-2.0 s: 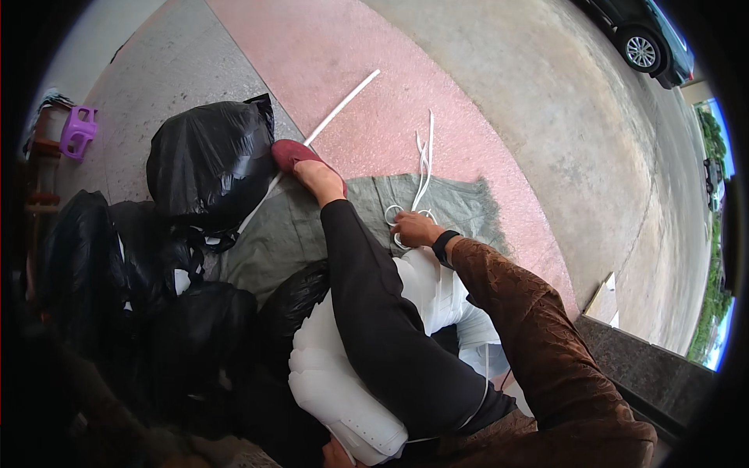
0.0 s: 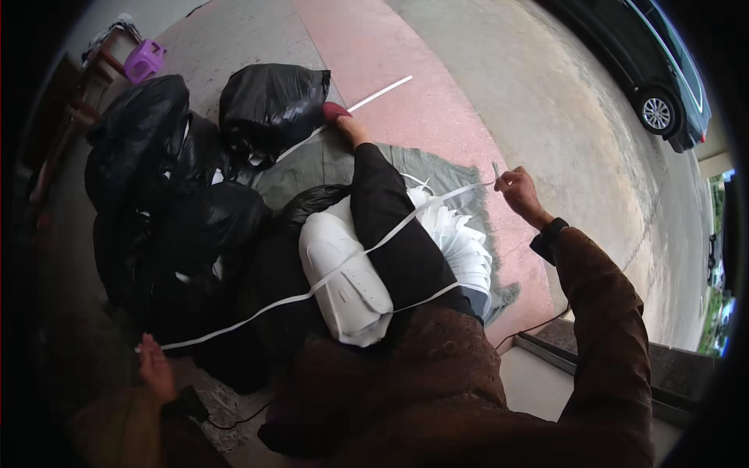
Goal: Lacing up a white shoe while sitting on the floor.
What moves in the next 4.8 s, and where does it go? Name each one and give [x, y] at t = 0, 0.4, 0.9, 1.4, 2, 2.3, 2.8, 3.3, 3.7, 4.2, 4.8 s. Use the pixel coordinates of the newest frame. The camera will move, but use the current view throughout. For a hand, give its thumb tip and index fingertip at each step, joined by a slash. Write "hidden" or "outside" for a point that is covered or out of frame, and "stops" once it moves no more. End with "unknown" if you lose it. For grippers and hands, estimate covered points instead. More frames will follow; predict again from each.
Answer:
white shoe upper: [344, 276] [343, 275] [343, 278] [345, 278] [344, 277] [347, 271] [349, 266] [352, 264] [347, 268] [351, 267] [345, 260]
white shoelace: [351, 257] [322, 273] [326, 274] [338, 273] [328, 277] [333, 270] [336, 262] [333, 264] [314, 267] [323, 267] [316, 271]
left hand: [139, 365]/[137, 352] [315, 287]/[314, 288] [314, 286]/[301, 289] [323, 292]/[311, 292] [332, 315]/[312, 287] [326, 307]/[312, 283] [330, 288]/[323, 267] [333, 290]/[322, 271] [324, 296]/[314, 279] [324, 300]/[311, 282] [324, 292]/[296, 275]
right hand: [492, 180]/[490, 188] [345, 266]/[344, 267] [351, 268]/[353, 265] [359, 269]/[366, 260] [344, 279]/[342, 263] [355, 266]/[360, 252] [356, 261]/[358, 246] [358, 259]/[353, 241] [352, 271]/[332, 256] [351, 271]/[340, 253] [326, 288]/[329, 273]

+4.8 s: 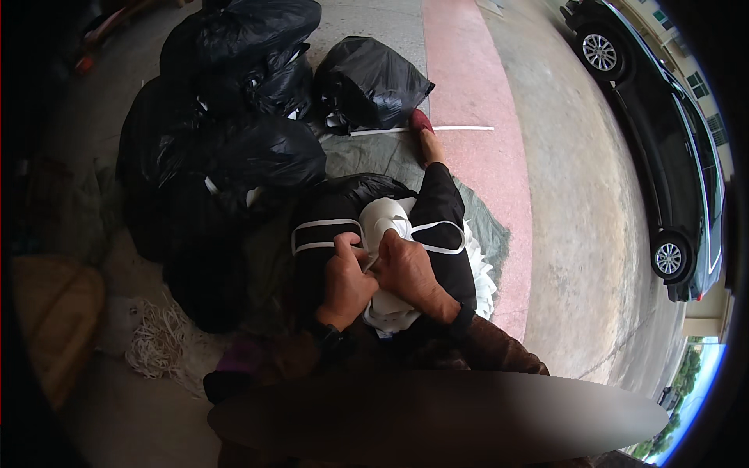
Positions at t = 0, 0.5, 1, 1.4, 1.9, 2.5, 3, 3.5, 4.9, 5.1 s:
white shoelace: [377, 246] [378, 248] [380, 248] [379, 250] [385, 249] [380, 246] [382, 249] [388, 248] [398, 248] [401, 242]
left hand: [373, 268]/[361, 240] [376, 269]/[355, 243] [371, 253]/[366, 256] [367, 256]/[365, 259] [374, 271]/[363, 264] [372, 270]/[371, 239] [373, 274]/[366, 250] [366, 275]/[366, 245] [404, 295]/[388, 313] [406, 268]/[389, 257]
right hand: [374, 265]/[387, 253] [383, 269]/[394, 255] [387, 268]/[393, 257] [388, 269]/[392, 257] [390, 267]/[396, 255] [378, 266]/[386, 255] [380, 270]/[388, 256] [389, 291]/[392, 273] [399, 283]/[408, 254] [404, 272]/[407, 254]

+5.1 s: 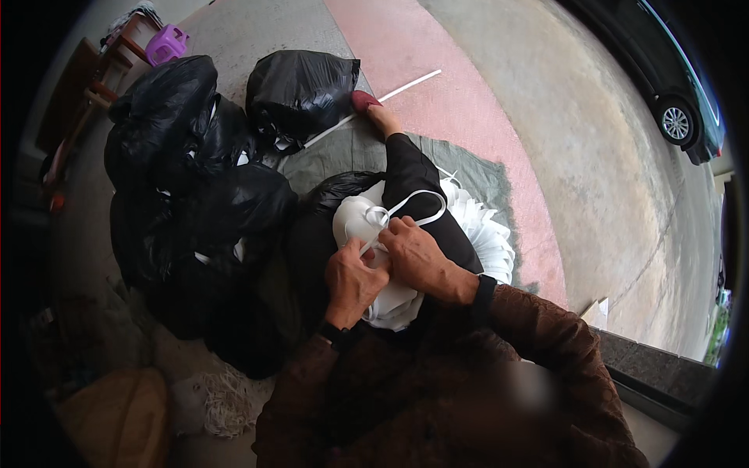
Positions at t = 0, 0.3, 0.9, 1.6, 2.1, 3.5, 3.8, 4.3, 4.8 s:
white shoe upper: [371, 252] [375, 251] [373, 250] [375, 254] [365, 250] [379, 256] [373, 258] [372, 259] [388, 252]
white shoelace: [374, 234] [382, 235] [384, 232] [377, 237] [356, 248] [366, 259] [366, 256] [350, 266] [368, 265]
left hand: [389, 259]/[368, 254] [393, 262]/[377, 253] [392, 258]/[381, 251] [372, 266]/[360, 269] [338, 272]/[348, 270] [211, 353]/[216, 347] [353, 283]/[342, 262] [164, 335]/[163, 343] [299, 299]/[305, 297]
right hand: [392, 261]/[388, 243] [401, 259]/[400, 251] [399, 260]/[392, 253] [399, 259]/[394, 248] [360, 341]/[361, 328] [411, 248]/[413, 245] [393, 251]/[390, 247] [394, 266]/[395, 251] [413, 259]/[407, 249]

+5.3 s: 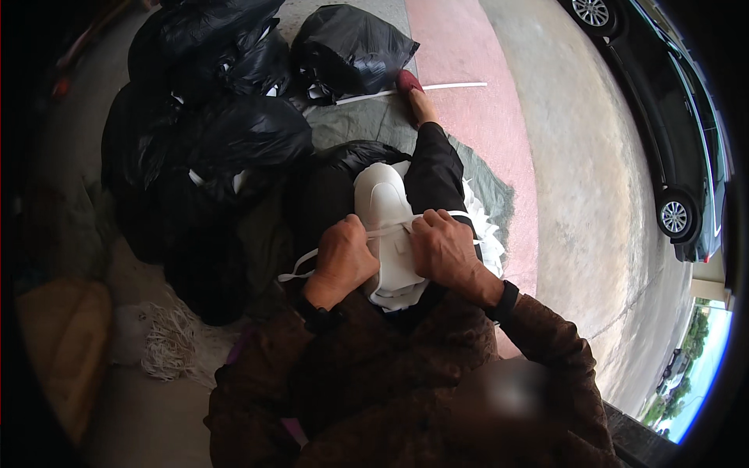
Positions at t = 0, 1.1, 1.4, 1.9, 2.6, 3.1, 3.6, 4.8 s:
left hand: [365, 243]/[359, 233] [370, 247]/[362, 229] [379, 248]/[378, 242] [378, 240]/[377, 243] [146, 260]/[148, 263] [373, 245]/[366, 240] [336, 251]/[320, 266] [361, 248]/[357, 246]
right hand: [420, 239]/[423, 235] [422, 243]/[411, 225] [420, 241]/[414, 232] [393, 277]/[393, 274] [597, 176]/[592, 192] [400, 229]/[409, 217] [413, 229]/[421, 228] [421, 254]/[415, 239]

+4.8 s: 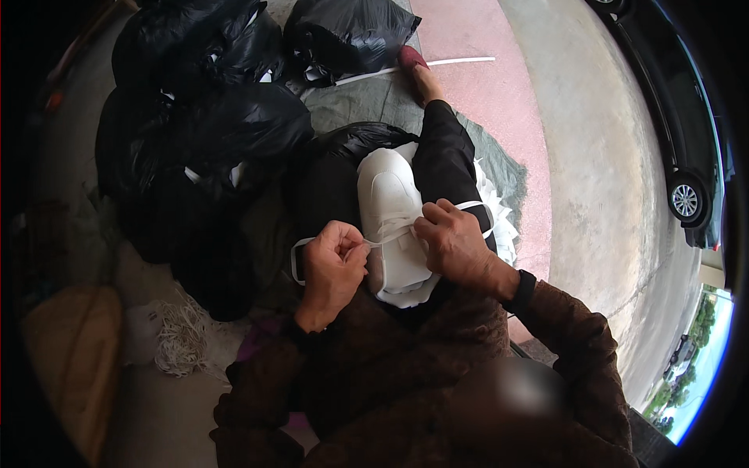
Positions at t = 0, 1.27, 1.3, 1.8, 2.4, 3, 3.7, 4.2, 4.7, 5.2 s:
white shoe upper: [393, 220] [394, 221] [396, 220] [396, 223] [397, 222] [394, 222] [392, 228] [389, 227] [386, 233] [392, 239]
white shoelace: [391, 233] [397, 229] [399, 228] [398, 233] [394, 226] [383, 230] [380, 230] [381, 229] [353, 243] [375, 239]
left hand: [365, 244]/[361, 242] [383, 238]/[373, 225] [386, 237]/[376, 224] [366, 250]/[369, 208] [377, 252]/[353, 220] [377, 252]/[361, 213] [367, 256]/[369, 242] [367, 250]/[367, 251] [285, 221]/[298, 238] [347, 239]/[353, 232]
right hand: [430, 247]/[423, 231] [424, 233]/[427, 222] [423, 234]/[426, 222] [434, 240]/[430, 232] [432, 242]/[418, 227] [423, 248]/[421, 238] [410, 251]/[413, 243] [398, 260]/[396, 248] [400, 249]/[400, 236] [338, 353]/[347, 339]

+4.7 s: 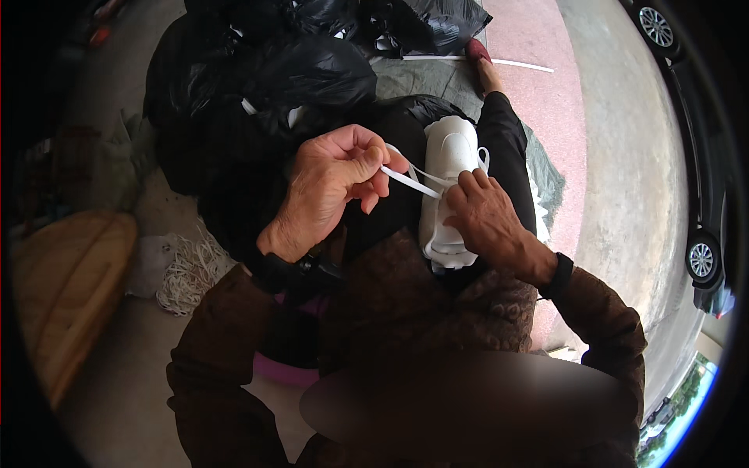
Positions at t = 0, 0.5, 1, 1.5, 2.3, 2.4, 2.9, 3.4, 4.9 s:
white shoe upper: [451, 187] [459, 191] [462, 184] [472, 183] [470, 184] [469, 184] [467, 184] [469, 180] [478, 180]
white shoelace: [424, 184] [446, 185] [444, 177] [458, 186] [460, 186] [459, 191] [463, 197] [463, 192] [470, 191]
left hand: [378, 134]/[384, 155] [418, 180]/[422, 176] [414, 163]/[417, 166] [447, 203]/[442, 204] [453, 201]/[450, 198] [456, 205]/[454, 200] [457, 202]/[455, 179] [453, 205]/[465, 179] [441, 193]/[445, 192]
right hand: [457, 209]/[460, 196] [382, 293]/[396, 279] [447, 210]/[456, 195] [375, 326]/[379, 313] [475, 222]/[481, 199] [472, 222]/[477, 201] [476, 221]/[486, 208] [479, 219]/[482, 204] [528, 197]/[528, 210]

